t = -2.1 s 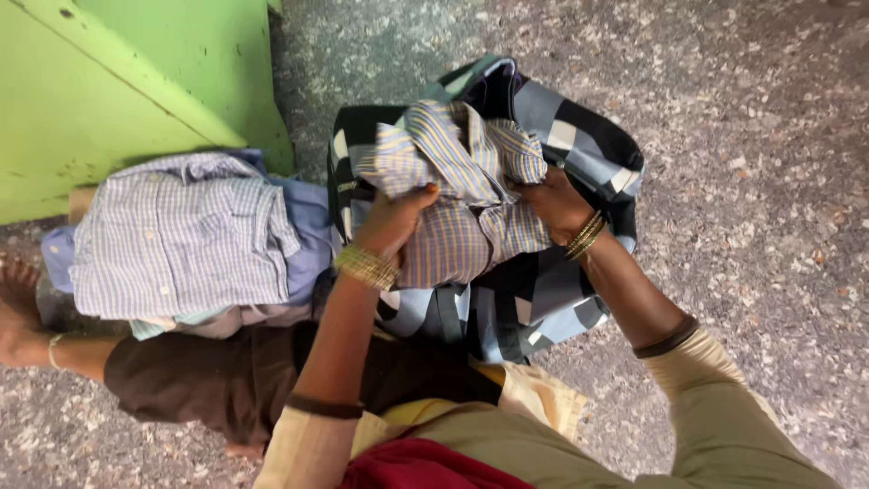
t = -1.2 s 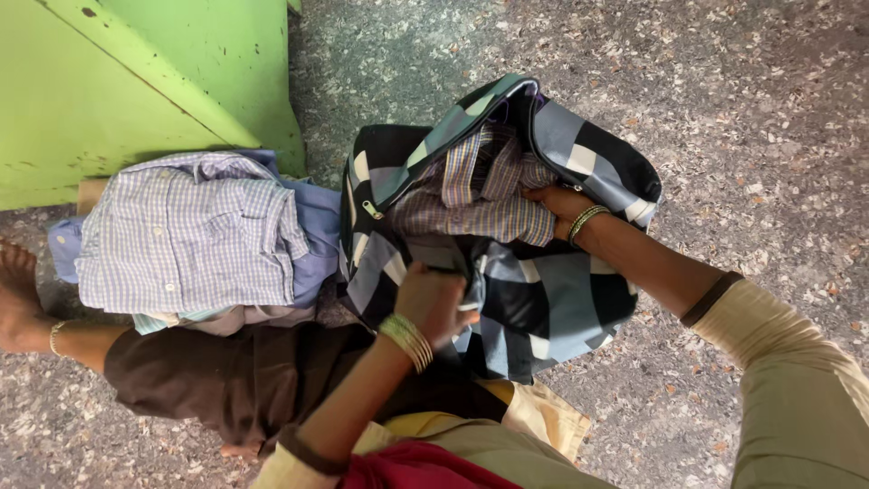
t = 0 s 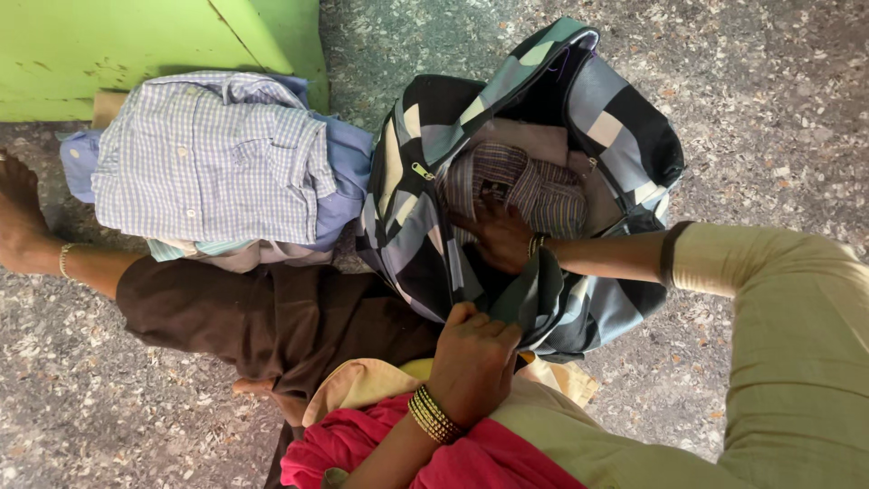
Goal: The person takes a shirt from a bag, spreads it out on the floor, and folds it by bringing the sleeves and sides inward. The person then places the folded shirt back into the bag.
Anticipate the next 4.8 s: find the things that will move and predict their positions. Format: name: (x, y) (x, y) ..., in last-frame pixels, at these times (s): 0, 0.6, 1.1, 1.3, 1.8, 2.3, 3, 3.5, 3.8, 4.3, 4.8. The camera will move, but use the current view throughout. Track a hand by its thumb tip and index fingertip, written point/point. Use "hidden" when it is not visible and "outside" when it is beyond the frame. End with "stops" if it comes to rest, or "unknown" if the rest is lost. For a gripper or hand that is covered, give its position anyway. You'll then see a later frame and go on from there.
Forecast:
blue and yellow striped shirt: (516, 194) (525, 204) (502, 207) (501, 214) (520, 203) (477, 219) (472, 206) hidden hidden hidden hidden
black and blue checkered bag: (516, 206) (532, 208) (520, 215) (526, 219) (529, 227) (529, 227) (527, 234) (488, 232) stops
light blue checked shirt: (210, 160) (210, 160) (210, 160) (210, 160) (210, 160) (210, 160) (210, 160) (210, 160) (210, 160) (89, 412) outside
left hand: (520, 351)/(514, 342) (525, 348)/(526, 324) (523, 342)/(515, 316) (543, 341)/(524, 315) (542, 210)/(528, 188) (488, 244)/(466, 192) (508, 257)/(480, 249) (341, 226)/(274, 226) (325, 210)/(277, 179) (170, 433)/(175, 399) outside
right hand: (471, 246)/(454, 209) (464, 224)/(470, 163) (470, 267)/(453, 208) (484, 292)/(460, 237) (489, 262)/(479, 204) (496, 216)/(494, 188) (534, 241)/(528, 221) (507, 353)/(502, 345) (488, 321)/(489, 317) (332, 379)/(323, 369) (291, 486)/(277, 482)

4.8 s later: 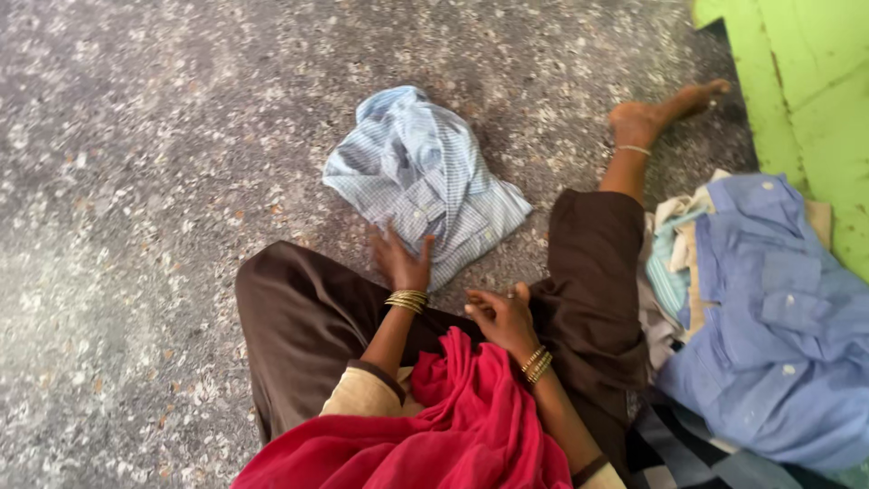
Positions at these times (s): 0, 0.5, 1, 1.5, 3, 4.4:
light blue checked shirt: (424, 183) (428, 199) (427, 207) (469, 147) (482, 177) (421, 192)
left hand: (430, 239)/(381, 220) (483, 288)/(483, 279) (385, 222)/(368, 190) (362, 213)/(357, 210) (396, 219)/(383, 222) (446, 252)/(434, 238)
right hand: (472, 307)/(473, 293) (482, 304)/(498, 257) (463, 315)/(462, 304) (574, 92)/(601, 78) (476, 242)/(486, 232) (463, 236)/(470, 230)

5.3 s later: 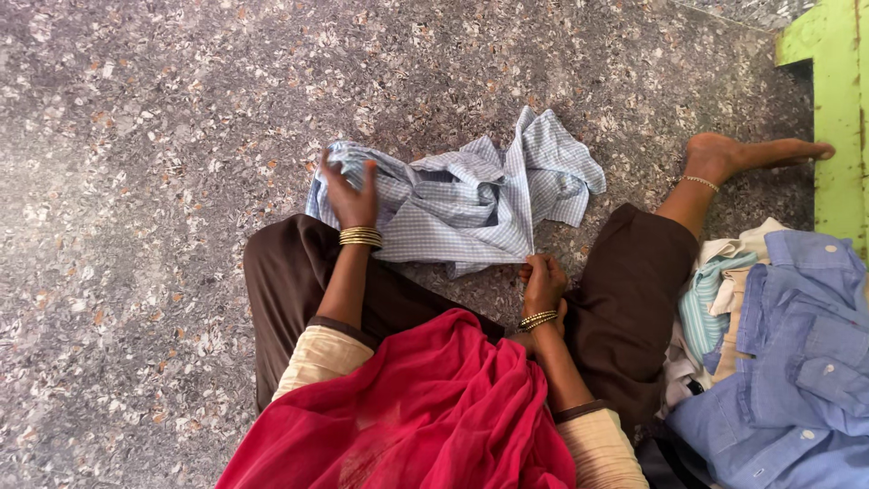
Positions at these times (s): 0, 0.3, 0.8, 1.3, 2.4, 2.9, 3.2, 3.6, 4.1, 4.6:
light blue checked shirt: (459, 201) (462, 200) (483, 221) (465, 178) (437, 161) (432, 162) (445, 157) (449, 163) (454, 181) (457, 192)
left hand: (374, 165)/(327, 151) (416, 207)/(375, 155) (434, 253)/(423, 235) (377, 168)/(337, 163) (391, 56)/(352, 35) (406, 252)/(399, 219) (360, 205)/(354, 193) (353, 210)/(314, 208) (336, 205)/(318, 194) (432, 241)/(412, 210)
right hand: (534, 257)/(530, 262) (523, 260)/(518, 264) (533, 238)/(539, 237) (557, 254)/(552, 253) (543, 252)/(540, 253) (538, 250)/(537, 249) (539, 248)/(538, 246) (528, 252)/(543, 216) (465, 325)/(472, 313) (555, 228)/(575, 215)

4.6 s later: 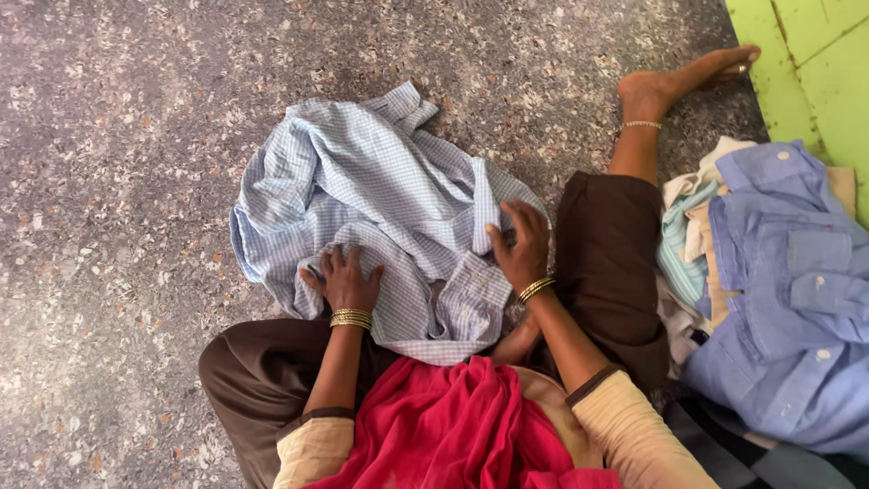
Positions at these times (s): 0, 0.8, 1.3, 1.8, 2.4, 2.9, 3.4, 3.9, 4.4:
light blue checked shirt: (387, 220) (374, 217) (356, 236) (322, 237) (351, 238) (254, 207) (280, 209) (304, 196) (314, 213)
left hand: (384, 272)/(355, 248) (378, 250)/(343, 222) (399, 298)/(401, 291) (315, 235)/(313, 239) (259, 243)/(280, 244) (177, 259)/(190, 265) (326, 237)/(298, 229) (334, 258)/(326, 247) (439, 311)/(403, 258)
right hand: (486, 227)/(501, 207) (516, 225)/(525, 226) (475, 234)/(482, 221) (286, 178)/(279, 142) (295, 190)/(296, 176) (195, 49)/(194, 5) (365, 230)/(351, 200) (488, 244)/(485, 218) (453, 290)/(451, 278)

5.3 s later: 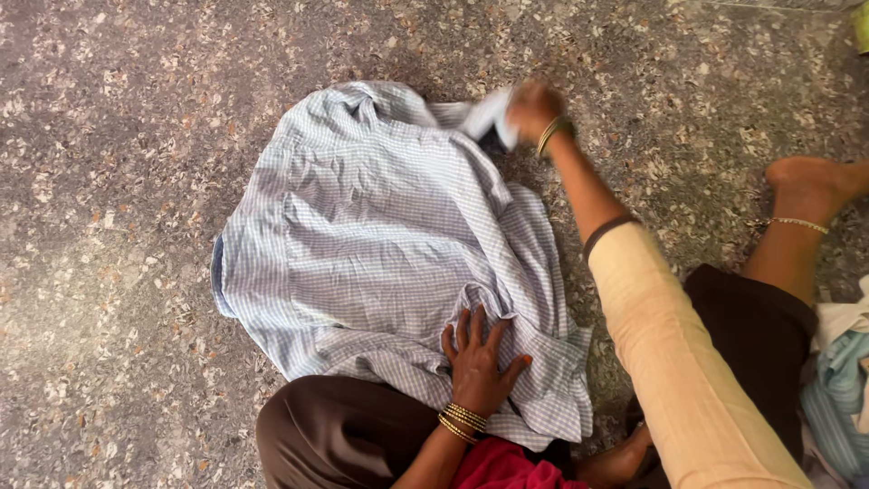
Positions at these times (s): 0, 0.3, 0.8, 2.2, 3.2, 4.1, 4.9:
light blue checked shirt: (394, 251) (393, 260) (397, 254) (458, 293) (481, 360) (450, 235) (480, 270)
left hand: (529, 359)/(503, 321) (524, 354)/(501, 321) (499, 333)/(483, 316) (458, 445)/(455, 411) outside outside/(433, 471) outside/(430, 483)
right hand: (516, 102)/(519, 99) (506, 118)/(524, 85) (582, 180)/(592, 161) (611, 349)/(621, 331) (620, 352)/(627, 335) (612, 267)/(618, 229) (701, 419)/(695, 415)

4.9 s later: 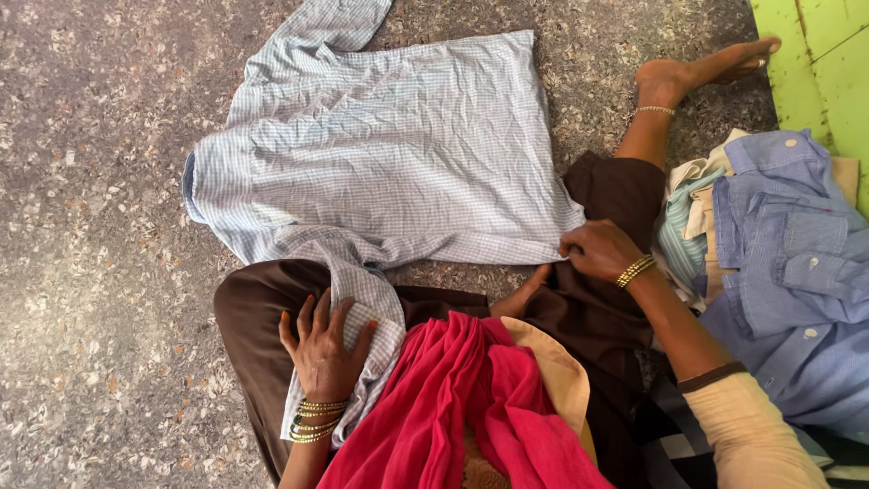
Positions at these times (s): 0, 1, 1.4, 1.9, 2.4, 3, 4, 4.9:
light blue checked shirt: (387, 156) (368, 158) (364, 128) (359, 99) (363, 100) (375, 109) (387, 133) (389, 142)
left hand: (373, 325)/(348, 300) (294, 126)/(266, 107) (280, 84)/(253, 65) (275, 49)/(245, 32) (326, 123)/(289, 100) (335, 213)/(313, 197) (294, 239)/(256, 240) (339, 263)/(313, 261)
right hand: (567, 248)/(564, 248) (432, 121)/(454, 89) (429, 81)/(448, 51) (419, 48)/(437, 20) (418, 110)/(432, 81) (463, 219)/(469, 182) (526, 237)/(525, 224) (529, 231)/(543, 214)

